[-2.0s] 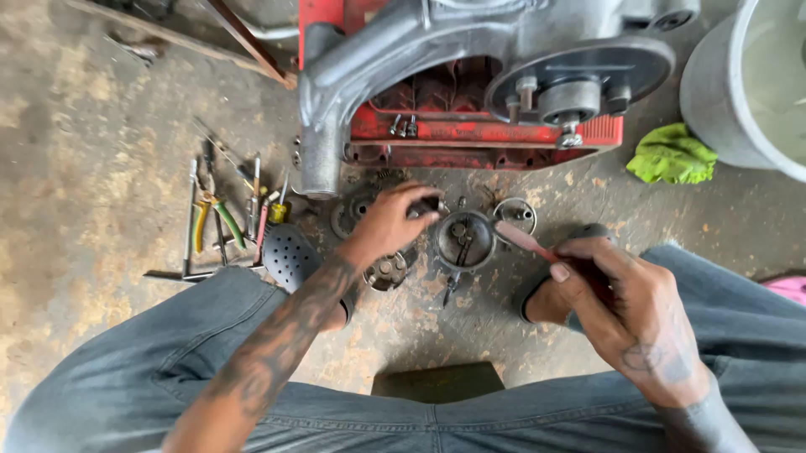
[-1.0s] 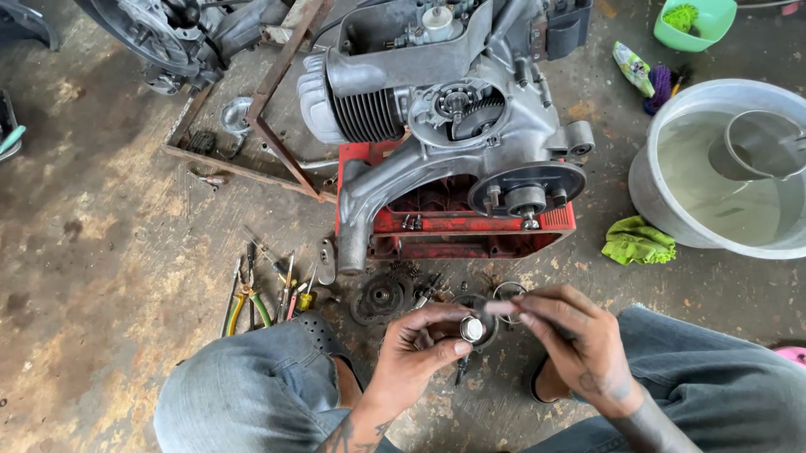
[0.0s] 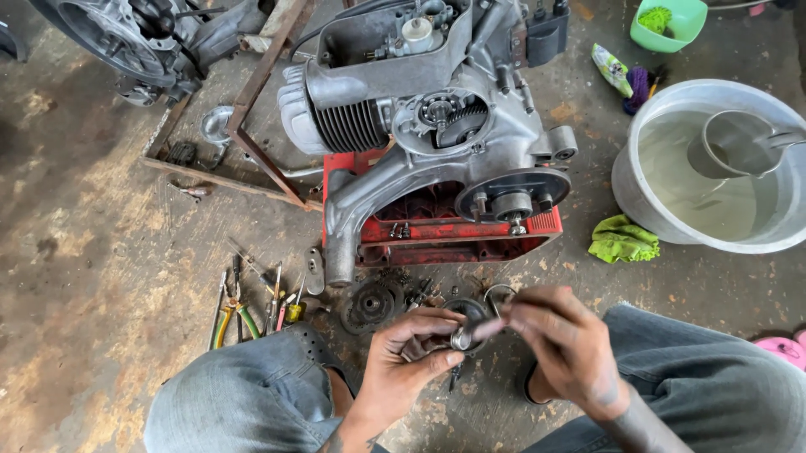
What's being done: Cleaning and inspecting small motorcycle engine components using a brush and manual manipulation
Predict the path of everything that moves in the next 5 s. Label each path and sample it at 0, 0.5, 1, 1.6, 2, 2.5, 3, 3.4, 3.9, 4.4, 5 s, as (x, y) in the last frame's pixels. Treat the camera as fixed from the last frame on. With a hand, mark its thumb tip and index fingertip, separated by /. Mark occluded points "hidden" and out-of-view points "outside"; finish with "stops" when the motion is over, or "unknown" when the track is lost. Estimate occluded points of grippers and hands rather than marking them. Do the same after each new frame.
pink toothbrush: (523, 313) (523, 307) (528, 311) (531, 313) (536, 307) (539, 310) (539, 309) (541, 312) (539, 321) (547, 310) (548, 312)
left hand: (460, 361)/(455, 329) (461, 359)/(463, 325) (456, 347)/(462, 329) (452, 349)/(460, 345) (453, 349)/(462, 346) (454, 352)/(455, 336) (449, 343)/(455, 343) (451, 344)/(455, 342) (450, 353)/(456, 342) stops
right hand: (513, 326)/(504, 308) (517, 325)/(505, 308) (521, 329)/(506, 309) (523, 331)/(505, 311) (524, 324)/(507, 305) (528, 326)/(513, 306) (526, 327)/(509, 306) (532, 330)/(510, 307) (526, 338)/(505, 315) (533, 326)/(512, 303) (531, 328)/(511, 307)

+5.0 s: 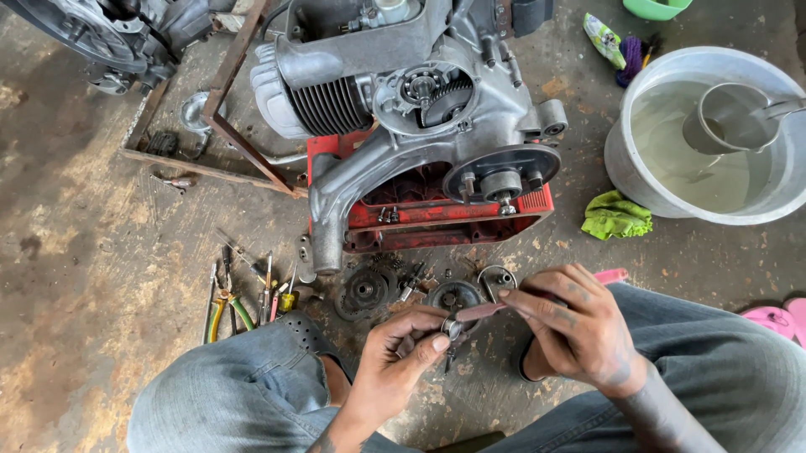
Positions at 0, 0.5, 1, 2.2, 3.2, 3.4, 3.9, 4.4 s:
pink toothbrush: (540, 296) (535, 303) (536, 307) (537, 297) (538, 312) (541, 330) (540, 329) (533, 347)
left hand: (445, 342)/(449, 332) (450, 347)/(453, 336) (449, 347)/(451, 330) (447, 343)/(448, 326) (442, 345)/(432, 305) (439, 345)/(436, 310) (443, 357)/(445, 315) (445, 361)/(452, 322)
right hand: (524, 312)/(502, 292) (521, 319)/(498, 298) (520, 324)/(499, 303) (522, 313)/(501, 293) (519, 336)/(486, 301) (521, 349)/(490, 310) (522, 356)/(496, 320) (514, 359)/(498, 335)

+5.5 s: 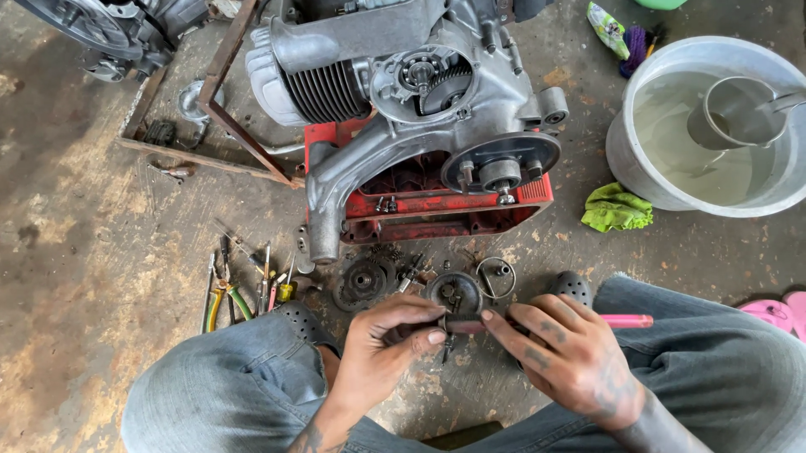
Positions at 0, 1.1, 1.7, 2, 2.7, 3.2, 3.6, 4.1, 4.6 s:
pink toothbrush: (549, 323) (552, 324) (548, 344) (560, 306) (552, 326) (562, 325) (561, 328) (557, 326) (553, 337)
small metal bushing ring: (445, 323) (447, 334) (453, 337) (430, 329) (442, 329) (449, 339) (446, 342) (446, 341) (446, 335)
left hand: (443, 341)/(442, 315) (439, 340)/(442, 319) (443, 355)/(445, 327) (415, 338)/(420, 312) (438, 345)/(438, 325) (440, 350)/(449, 331) (437, 350)/(446, 334) (438, 351)/(445, 333) (444, 358)/(447, 324)
right hand: (517, 355)/(488, 311) (520, 349)/(496, 322) (513, 357)/(492, 331) (536, 317)/(520, 295) (525, 357)/(490, 321) (518, 356)/(497, 331) (519, 360)/(494, 332) (517, 358)/(493, 331) (515, 353)/(487, 316)

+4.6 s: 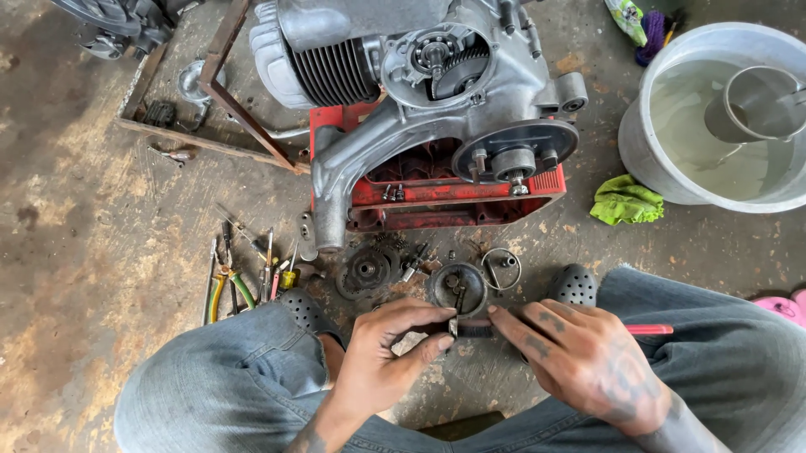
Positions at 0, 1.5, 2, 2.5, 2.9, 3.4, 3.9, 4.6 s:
pink toothbrush: (563, 330) (551, 322) (552, 322) (559, 321) (556, 322) (564, 290) (551, 309) (552, 317)
small metal bushing ring: (452, 326) (441, 325) (442, 326) (445, 339) (445, 320) (430, 314) (440, 326) (455, 326)
left hand: (450, 348)/(453, 315) (427, 326)/(447, 313) (434, 333)/(447, 317) (435, 331)/(445, 339) (446, 335)/(446, 307) (408, 316)/(433, 301) (420, 318)/(443, 327) (446, 337)/(451, 312)
right hand: (523, 345)/(495, 307) (515, 354)/(488, 319) (514, 344)/(488, 315) (509, 341)/(490, 336) (518, 342)/(488, 308) (548, 290)/(542, 275) (507, 333)/(498, 316) (521, 331)/(502, 315)

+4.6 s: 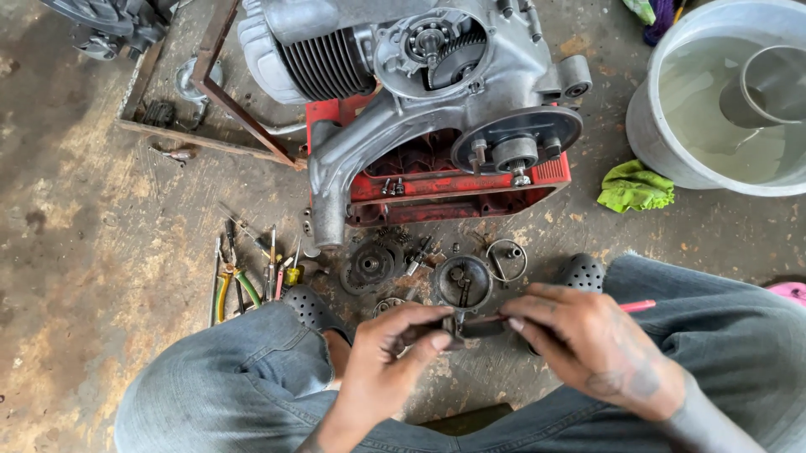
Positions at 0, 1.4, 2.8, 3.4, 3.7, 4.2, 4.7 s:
pink toothbrush: (557, 317) (575, 343) (560, 328) (551, 331) (556, 335) (550, 323) (563, 316)
left hand: (448, 338)/(452, 313) (454, 351)/(453, 314) (443, 342)/(447, 316) (454, 357)/(454, 321) (453, 359)/(458, 323) (446, 341)/(447, 315) (434, 317)/(444, 326)
right hand: (525, 331)/(505, 314) (524, 358)/(492, 316) (519, 352)/(488, 308) (511, 346)/(501, 327) (508, 346)/(502, 332) (498, 339)/(492, 317) (501, 325)/(507, 337)

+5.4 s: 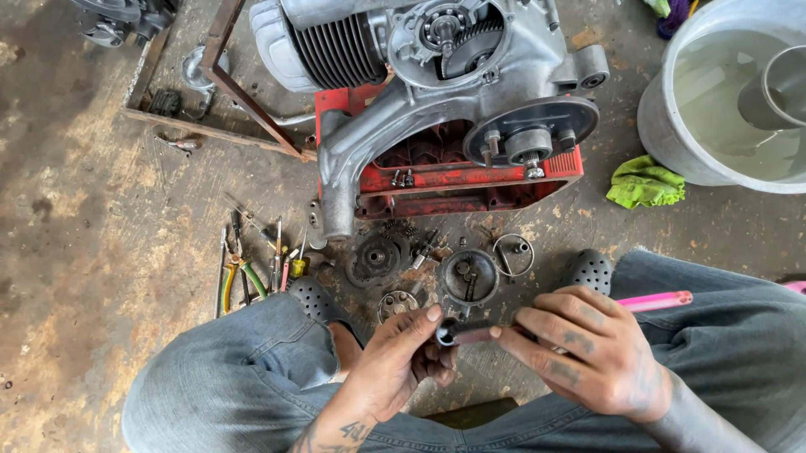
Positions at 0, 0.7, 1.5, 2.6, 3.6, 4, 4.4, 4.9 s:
pink toothbrush: (569, 316) (573, 329) (583, 319) (572, 351) (569, 346) (551, 359) (559, 339) (567, 320)
small metal bushing ring: (446, 332) (452, 325) (445, 325) (468, 349) (468, 346) (446, 332) (441, 328) (449, 323)
left hand: (432, 313)/(443, 336) (440, 314)/(452, 330) (426, 319)/(443, 318) (469, 376)/(463, 341) (466, 367)/(468, 339) (443, 351)/(448, 315) (431, 341)/(443, 316) (451, 338)/(448, 320)
right hand: (520, 348)/(499, 331) (518, 360)/(493, 330) (537, 350)/(514, 320) (526, 367)/(503, 345) (511, 353)/(513, 357) (522, 323)/(494, 333) (521, 339)/(507, 324) (520, 353)/(493, 309)

